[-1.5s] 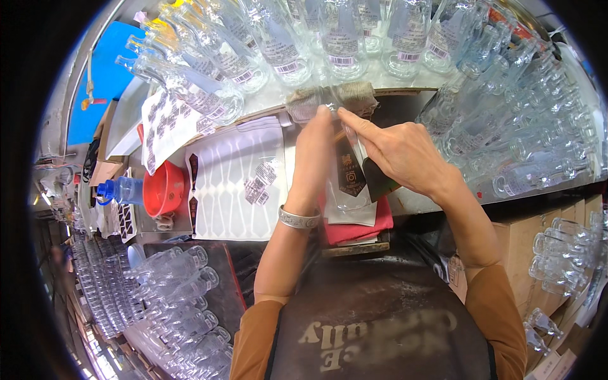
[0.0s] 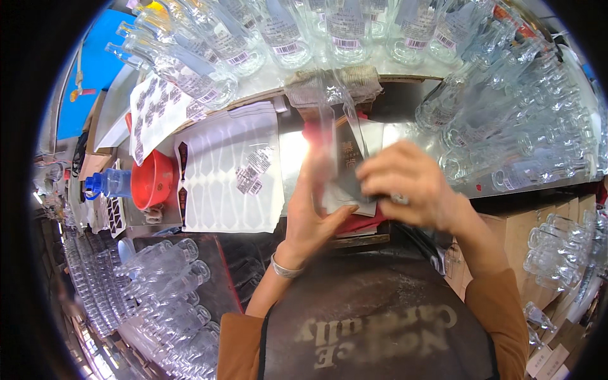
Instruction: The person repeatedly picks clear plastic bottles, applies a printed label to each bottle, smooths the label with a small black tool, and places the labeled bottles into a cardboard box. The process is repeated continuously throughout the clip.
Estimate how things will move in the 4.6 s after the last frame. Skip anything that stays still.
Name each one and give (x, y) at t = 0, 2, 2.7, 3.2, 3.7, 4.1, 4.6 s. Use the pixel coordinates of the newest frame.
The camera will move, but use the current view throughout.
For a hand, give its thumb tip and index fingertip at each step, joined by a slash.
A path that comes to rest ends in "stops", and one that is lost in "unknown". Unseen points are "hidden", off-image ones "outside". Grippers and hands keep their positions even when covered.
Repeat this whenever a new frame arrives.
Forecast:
clear bottle with dark tie-shaped label: (342, 147) (346, 151) (349, 145) (347, 152) (351, 139) (346, 141) (345, 137)
small black scraper: (355, 182) (385, 98) (338, 79) (354, 97) (404, 182) (410, 212) (416, 204)
left hand: (352, 207)/(307, 145) (353, 204)/(305, 147) (354, 204)/(308, 144) (354, 196)/(312, 142) (359, 199)/(307, 134) (333, 188)/(295, 140) (210, 122)/(187, 97)
right hand: (381, 194)/(369, 184) (379, 134)/(373, 118) (351, 75)/(336, 55) (366, 103)/(356, 85) (398, 141)/(375, 159) (390, 177)/(387, 161) (401, 166)/(400, 152)

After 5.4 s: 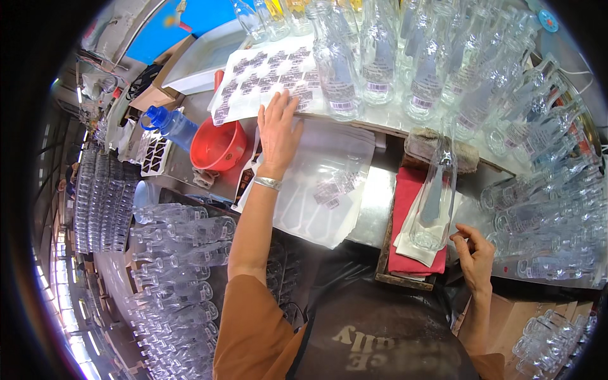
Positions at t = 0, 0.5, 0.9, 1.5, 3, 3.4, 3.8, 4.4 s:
small black scraper: (456, 271) hidden hidden hidden hidden hidden (463, 272) (444, 296)
clear barcode label: (298, 99) (299, 95) (296, 142) (435, 211) (433, 211) (433, 211) (437, 212) (438, 212)
left hand: (299, 121)/(296, 97) (296, 119)/(298, 103) (293, 143)/(298, 136) (419, 247)/(437, 224) (427, 214)/(439, 181) stops
right hand: (458, 238)/(459, 226) (436, 259)/(454, 220) (430, 254)/(449, 220) (433, 250)/(446, 222) (441, 216)/(444, 196) (439, 218)/(444, 197) (482, 227)/(462, 235) (458, 274)/(443, 278)

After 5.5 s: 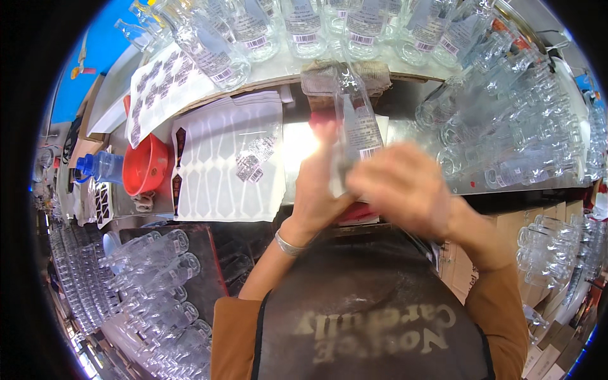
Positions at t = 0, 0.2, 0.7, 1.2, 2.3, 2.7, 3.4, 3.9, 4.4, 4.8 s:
clear bottle with dark tie-shaped label: (357, 128) (360, 127) (356, 132) (339, 137) (348, 129) (350, 135) (461, 231) (546, 313) (539, 300) (535, 300)
small black scraper: hidden hidden (388, 92) (369, 194) (380, 114) (382, 86) (525, 268) (538, 310) (533, 300) (547, 292)
clear barcode label: (365, 139) (367, 138) (359, 144) (338, 150) (349, 148) (353, 148) (495, 260) (536, 307) (528, 297) (528, 296)
left hand: (364, 183)/(329, 121) (366, 184)/(331, 124) (355, 189)/(302, 129) (342, 191)/(305, 133) (358, 188)/(310, 136) (328, 124)/(306, 98) (404, 211)/(386, 132) (439, 205)/(456, 170) (442, 197)/(460, 170) (437, 192)/(452, 166)
right hand: (371, 184)/(368, 172) (353, 179)/(354, 172) (368, 118)/(360, 102) (385, 192)/(376, 177) (360, 145)/(353, 136) (392, 90)/(385, 72) (501, 260)/(512, 240) (554, 300)/(554, 306) (547, 292)/(548, 300) (563, 286)/(568, 292)

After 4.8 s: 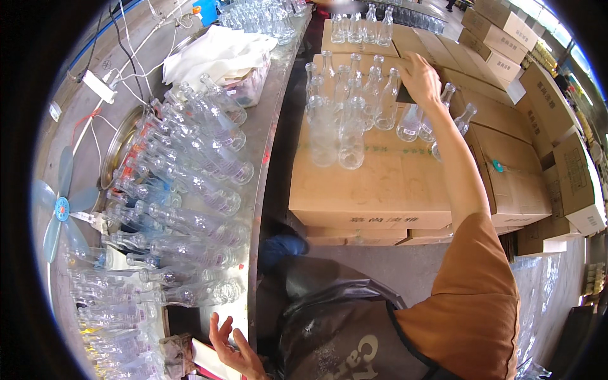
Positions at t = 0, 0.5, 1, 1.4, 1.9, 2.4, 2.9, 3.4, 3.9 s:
small black scraper: (406, 93) (409, 133) (360, 214) (304, 293) (248, 363) outside outside outside hidden
clear unlabeled bottle: (388, 102) (394, 121) (225, 326) (205, 365) (203, 365) (198, 364) outside stops
left hand: (232, 331)/(211, 317) (236, 333)/(218, 320) (258, 362)/(222, 314) (205, 378)/(200, 366) (220, 379)/(205, 374) (227, 374)/(204, 373) outside outside outside
right hand: (396, 66)/(406, 52) (404, 103)/(405, 95) (177, 316)/(162, 289) (229, 373)/(210, 360) (219, 361)/(207, 351) (218, 362)/(210, 352) outside outside outside

